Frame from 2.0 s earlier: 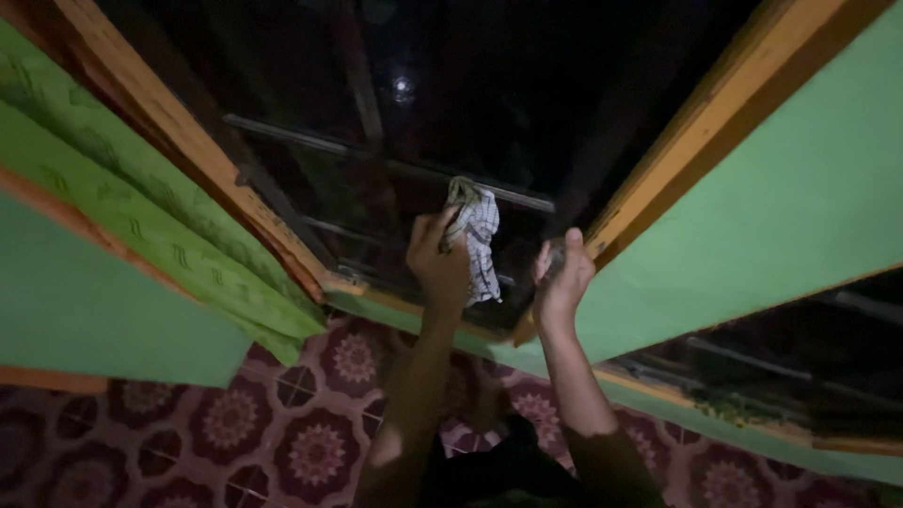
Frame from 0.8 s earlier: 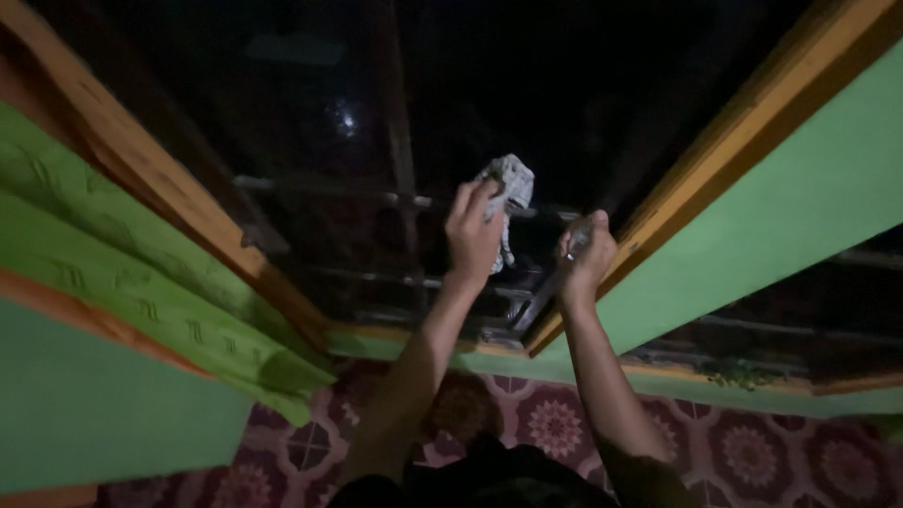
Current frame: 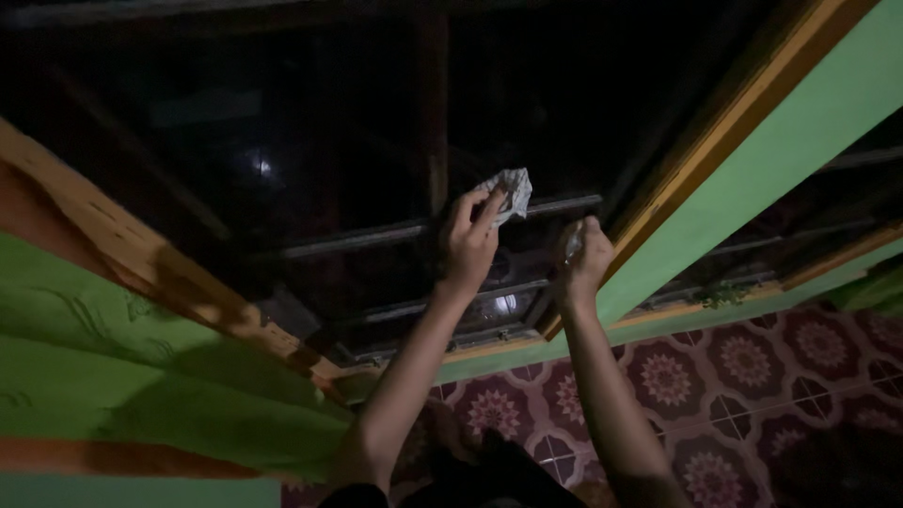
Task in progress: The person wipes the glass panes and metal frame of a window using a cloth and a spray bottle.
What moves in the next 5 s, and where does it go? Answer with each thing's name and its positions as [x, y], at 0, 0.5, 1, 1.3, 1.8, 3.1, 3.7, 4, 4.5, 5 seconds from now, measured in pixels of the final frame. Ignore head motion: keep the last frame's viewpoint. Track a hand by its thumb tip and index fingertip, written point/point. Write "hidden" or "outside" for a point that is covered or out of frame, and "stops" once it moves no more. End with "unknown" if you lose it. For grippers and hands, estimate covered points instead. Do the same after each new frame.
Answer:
white checked cloth: [504, 195] [500, 196] [521, 173] [496, 211] [500, 208] [565, 155] [570, 197] [583, 146] [512, 157] [603, 123]
small clear spray bottle: [571, 247] [567, 242] [574, 246] [582, 252] [582, 251] [606, 263] [607, 264] [621, 261] [612, 252] [633, 267]
left hand: [488, 212]/[501, 188] [485, 213]/[494, 190] [497, 194]/[511, 167] [478, 226]/[491, 204] [478, 229]/[491, 205] [529, 174]/[551, 154] [544, 204]/[558, 192] [561, 169]/[573, 147] [500, 173]/[503, 150] [577, 141]/[594, 122]
right hand: [594, 216]/[575, 248] [590, 213]/[563, 236] [590, 218]/[570, 243] [603, 227]/[578, 247] [598, 229]/[584, 261] [636, 240]/[610, 250] [637, 240]/[611, 248] [652, 237]/[619, 254] [642, 228]/[616, 244] [667, 247]/[635, 254]

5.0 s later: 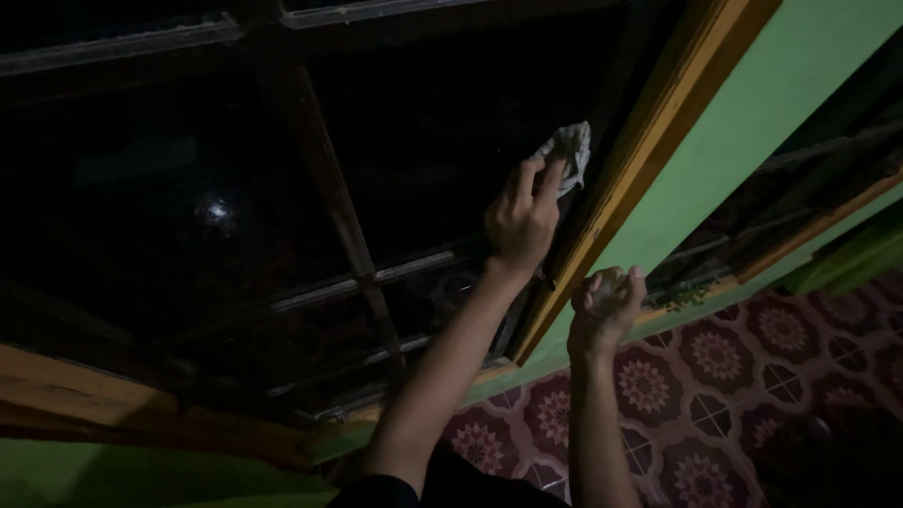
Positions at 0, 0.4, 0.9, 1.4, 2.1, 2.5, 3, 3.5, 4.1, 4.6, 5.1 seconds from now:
white checked cloth: [566, 155] [524, 169] [517, 176] [510, 155] [494, 222] [488, 184] [565, 106] [561, 153] [606, 83] [512, 123] [470, 187]
small clear spray bottle: [605, 292] [586, 288] [577, 283] [583, 276] [576, 232] [581, 198] [618, 215] [611, 215] [664, 207] [623, 199] [540, 204]
left hand: [542, 173]/[557, 155] [496, 191]/[509, 166] [492, 200]/[503, 173] [481, 174]/[497, 152] [466, 239]/[485, 215] [467, 203]/[471, 181] [541, 130]/[553, 102] [539, 168]/[548, 147] [576, 95]/[590, 68] [478, 137]/[496, 96] [449, 202]/[455, 176]
right hand: [636, 270]/[606, 279] [614, 264]/[586, 274] [603, 261]/[574, 278] [609, 255]/[583, 268] [607, 201]/[574, 239] [610, 163]/[576, 197] [653, 187]/[612, 212] [643, 191]/[615, 202] [714, 182]/[659, 198] [665, 172]/[623, 184] [565, 167]/[525, 207]

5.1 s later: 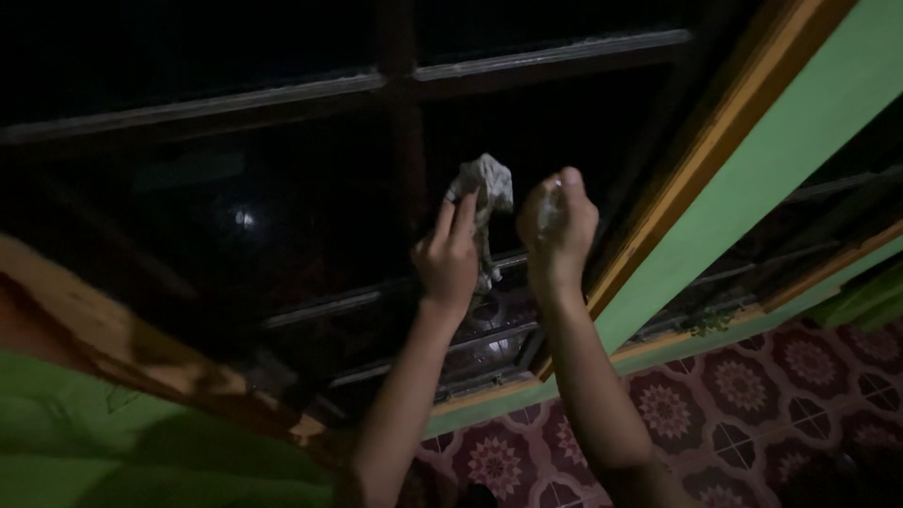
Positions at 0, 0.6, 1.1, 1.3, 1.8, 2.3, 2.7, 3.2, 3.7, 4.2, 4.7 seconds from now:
white checked cloth: [483, 199] [469, 203] [519, 114] [568, 103] [500, 123] [473, 119] [476, 127] [504, 128] [624, 111] [609, 157] [549, 169]
small clear spray bottle: [552, 212] [541, 217] [565, 209] [597, 210] [567, 217] [532, 214] [538, 231] [578, 249] [643, 263] [651, 244] [622, 245]
left hand: [462, 214]/[467, 189] [452, 222]/[449, 192] [499, 143]/[503, 111] [541, 134]/[551, 105] [481, 169]/[486, 122] [462, 158]/[442, 108] [462, 167]/[445, 122] [487, 176]/[485, 125] [587, 152]/[603, 106] [582, 200]/[586, 168] [528, 214]/[526, 179]
right hand: [575, 175]/[537, 215] [564, 182]/[534, 215] [590, 169]/[563, 192] [625, 176]/[593, 211] [595, 181]/[558, 215] [558, 177]/[522, 215] [568, 199]/[525, 230] [614, 214]/[569, 235] [693, 235]/[633, 256] [695, 215]/[639, 246] [659, 216]/[615, 234]

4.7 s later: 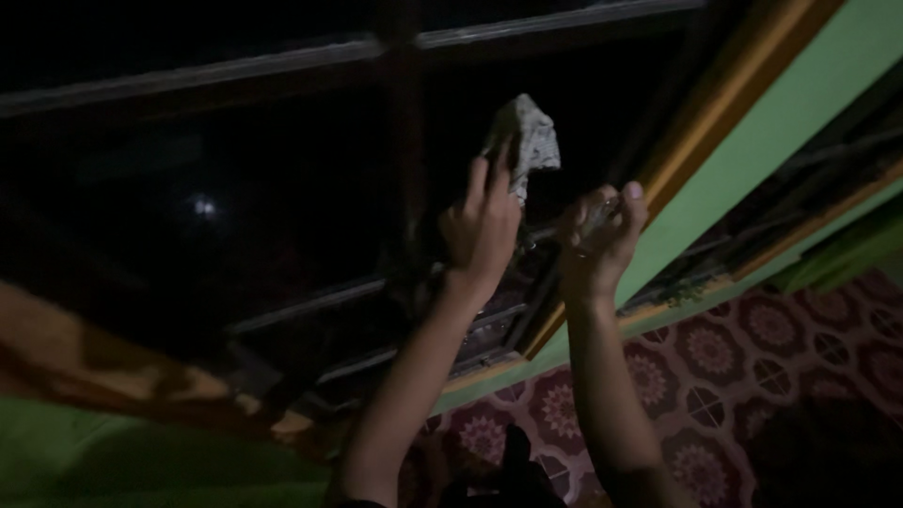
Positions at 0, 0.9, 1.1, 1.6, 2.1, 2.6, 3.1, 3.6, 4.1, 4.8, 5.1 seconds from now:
white checked cloth: [523, 143] [455, 228] [461, 227] [518, 200] [539, 195] [486, 218] [460, 217] [458, 206] [467, 216] [446, 231] [456, 248]
small clear spray bottle: [600, 222] [522, 267] [518, 285] [553, 293] [560, 294] [517, 291] [509, 299] [508, 301] [507, 308] [509, 297] [504, 298]
left hand: [503, 191]/[500, 153] [441, 251]/[440, 234] [452, 251]/[447, 227] [493, 225]/[506, 200] [516, 228]/[526, 196] [466, 241]/[471, 210] [436, 242]/[444, 208] [439, 226]/[451, 196] [453, 224]/[460, 203] [457, 235]/[453, 226] [453, 246]/[448, 237]
right hand: [636, 190]/[592, 211] [541, 242]/[523, 256] [541, 256]/[523, 281] [576, 261]/[549, 288] [583, 267]/[556, 288] [536, 260]/[516, 279] [522, 267]/[501, 299] [522, 270]/[503, 297] [521, 275]/[501, 304] [524, 267]/[502, 293] [520, 276]/[490, 292]

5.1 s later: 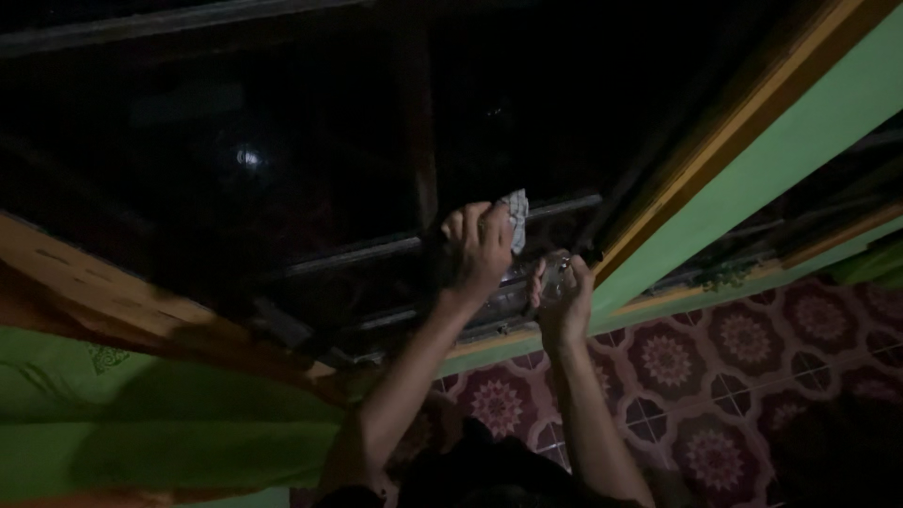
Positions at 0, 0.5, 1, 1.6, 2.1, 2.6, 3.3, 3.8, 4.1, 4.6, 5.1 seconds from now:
white checked cloth: [509, 222] [563, 233] [592, 225] [556, 217] [522, 217] [537, 211] [547, 173] [553, 204] [543, 205] [534, 208] [532, 154]
small clear spray bottle: [557, 277] [560, 261] [570, 249] [495, 225] [450, 232] [465, 243] [467, 250] [483, 211] [478, 250] [450, 257] [447, 267]
left hand: [506, 219]/[502, 210] [565, 260]/[563, 236] [581, 258]/[571, 231] [498, 241]/[508, 213] [452, 243]/[457, 216] [481, 258]/[466, 225] [473, 260]/[479, 234] [503, 197]/[496, 209] [497, 237]/[496, 259] [463, 236]/[470, 268] [454, 246]/[474, 275]
right hand: [577, 255]/[542, 270] [583, 261]/[559, 245] [611, 248]/[581, 219] [568, 234]/[599, 190] [474, 210]/[477, 187] [505, 187]/[509, 184] [552, 185]/[561, 164] [540, 213]/[552, 197] [540, 210]/[556, 189] [509, 195]/[493, 180] [522, 143]/[508, 122]

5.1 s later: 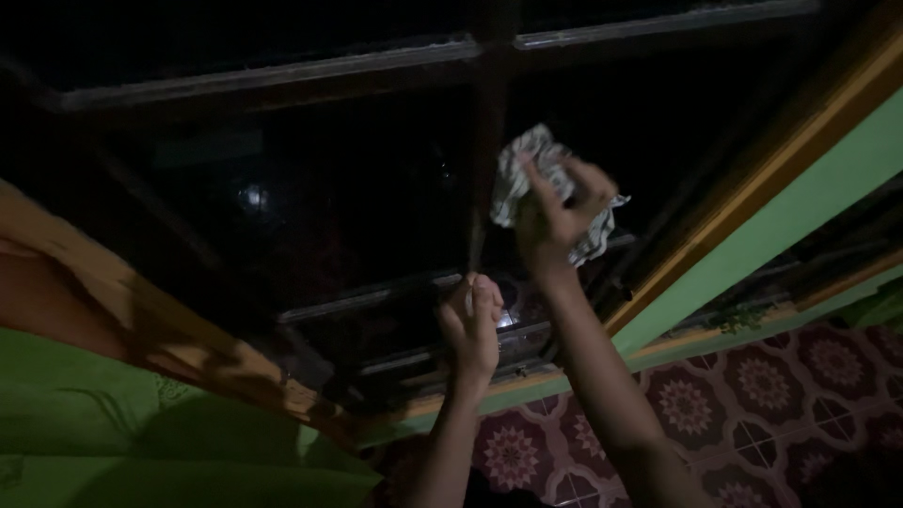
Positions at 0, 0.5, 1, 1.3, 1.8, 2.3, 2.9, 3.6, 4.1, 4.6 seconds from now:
white checked cloth: [550, 190] [558, 194] [580, 174] [603, 138] [593, 141] [603, 140] [554, 156] [603, 145] [580, 155] [627, 126]
left hand: [479, 280]/[497, 308] [485, 282]/[500, 309] [476, 280]/[496, 308] [460, 288]/[479, 312] [459, 273]/[482, 300] [474, 271]/[491, 303] [472, 278]/[491, 307] [462, 282]/[483, 309] [463, 286]/[485, 312] [456, 289]/[482, 312]
right hand: [540, 180]/[527, 161] [552, 192]/[537, 162] [578, 168]/[562, 136] [589, 118]/[588, 89] [600, 128]/[583, 85] [596, 135]/[637, 105] [552, 149]/[563, 104] [595, 128]/[639, 68] [572, 137]/[581, 98] [609, 144]/[698, 59]

